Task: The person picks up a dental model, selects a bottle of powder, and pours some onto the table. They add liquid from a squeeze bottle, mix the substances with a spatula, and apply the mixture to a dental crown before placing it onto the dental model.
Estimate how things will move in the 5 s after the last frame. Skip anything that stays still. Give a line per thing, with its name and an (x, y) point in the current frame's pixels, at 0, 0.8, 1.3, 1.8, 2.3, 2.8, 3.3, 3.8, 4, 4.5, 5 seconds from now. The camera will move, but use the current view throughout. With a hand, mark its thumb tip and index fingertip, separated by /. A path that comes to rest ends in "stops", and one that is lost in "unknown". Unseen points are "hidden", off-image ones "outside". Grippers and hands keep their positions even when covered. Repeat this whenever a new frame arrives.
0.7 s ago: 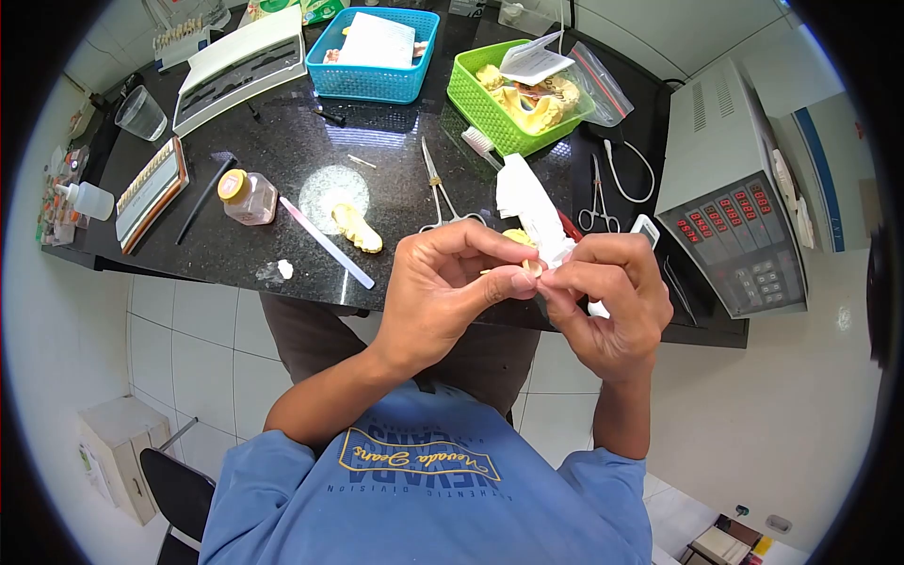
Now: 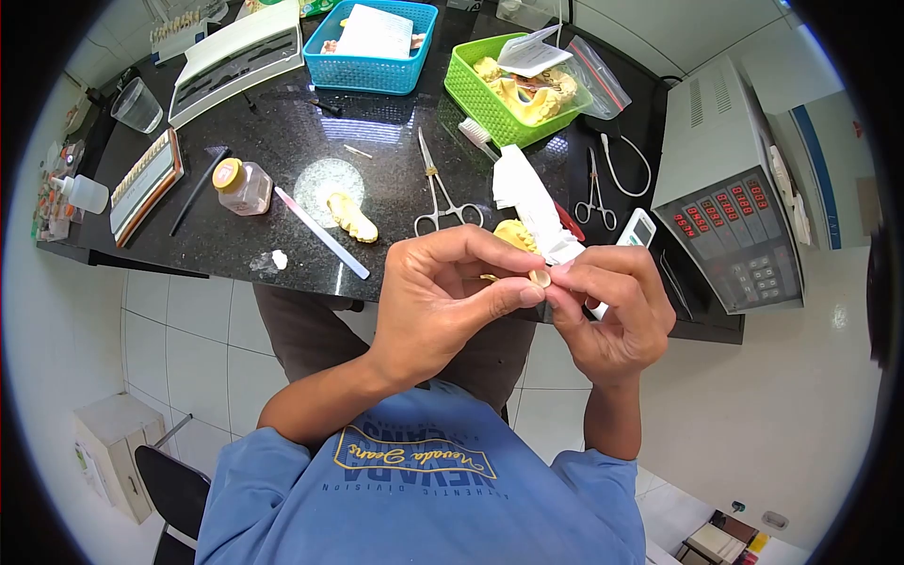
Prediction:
small ivory dental crown: (540, 278) (549, 284) (551, 286) (562, 288) (566, 290) (566, 290) (560, 293) (545, 308) (554, 301) (572, 285) (565, 260)
left hand: (528, 292)/(533, 263) (539, 294)/(547, 267) (545, 301)/(553, 272) (554, 304)/(562, 276) (559, 309)/(566, 277) (557, 301)/(561, 272) (546, 301)/(556, 273) (532, 307)/(541, 292) (529, 318)/(538, 307) (519, 307)/(524, 271) (493, 292)/(497, 260)
right hand: (536, 283)/(557, 271) (549, 300)/(581, 287) (545, 307)/(562, 280) (553, 312)/(588, 295) (554, 311)/(576, 287) (551, 313)/(581, 291) (548, 309)/(575, 282) (533, 314)/(552, 295) (525, 330)/(541, 308) (560, 294)/(571, 272) (561, 269)/(565, 246)

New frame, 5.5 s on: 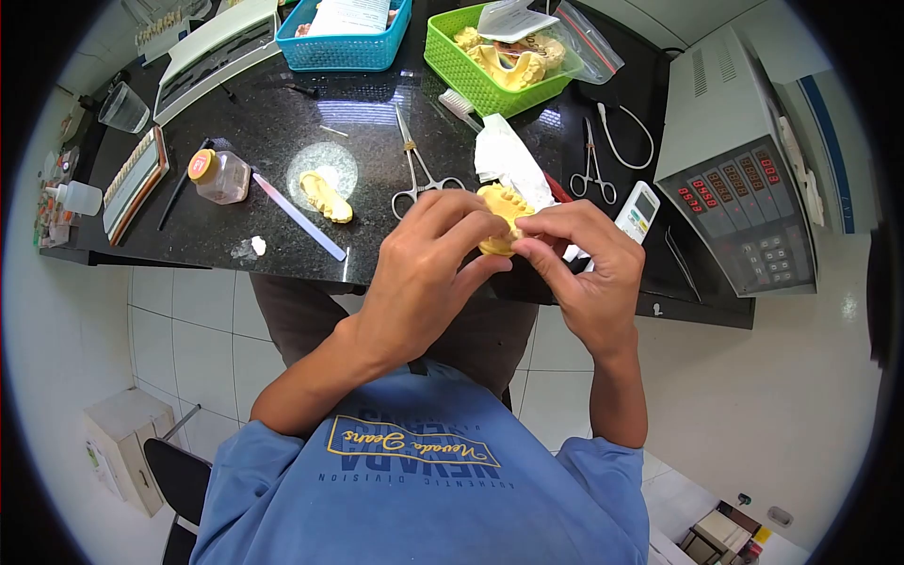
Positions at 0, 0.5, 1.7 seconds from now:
yellow full-arch dental model: (503, 218) (500, 221) (515, 233)
left hand: (497, 263)/(497, 224) (498, 268)/(499, 221) (506, 279)/(518, 221)
right hand: (520, 244)/(524, 221) (518, 257)/(521, 233) (535, 269)/(523, 224)

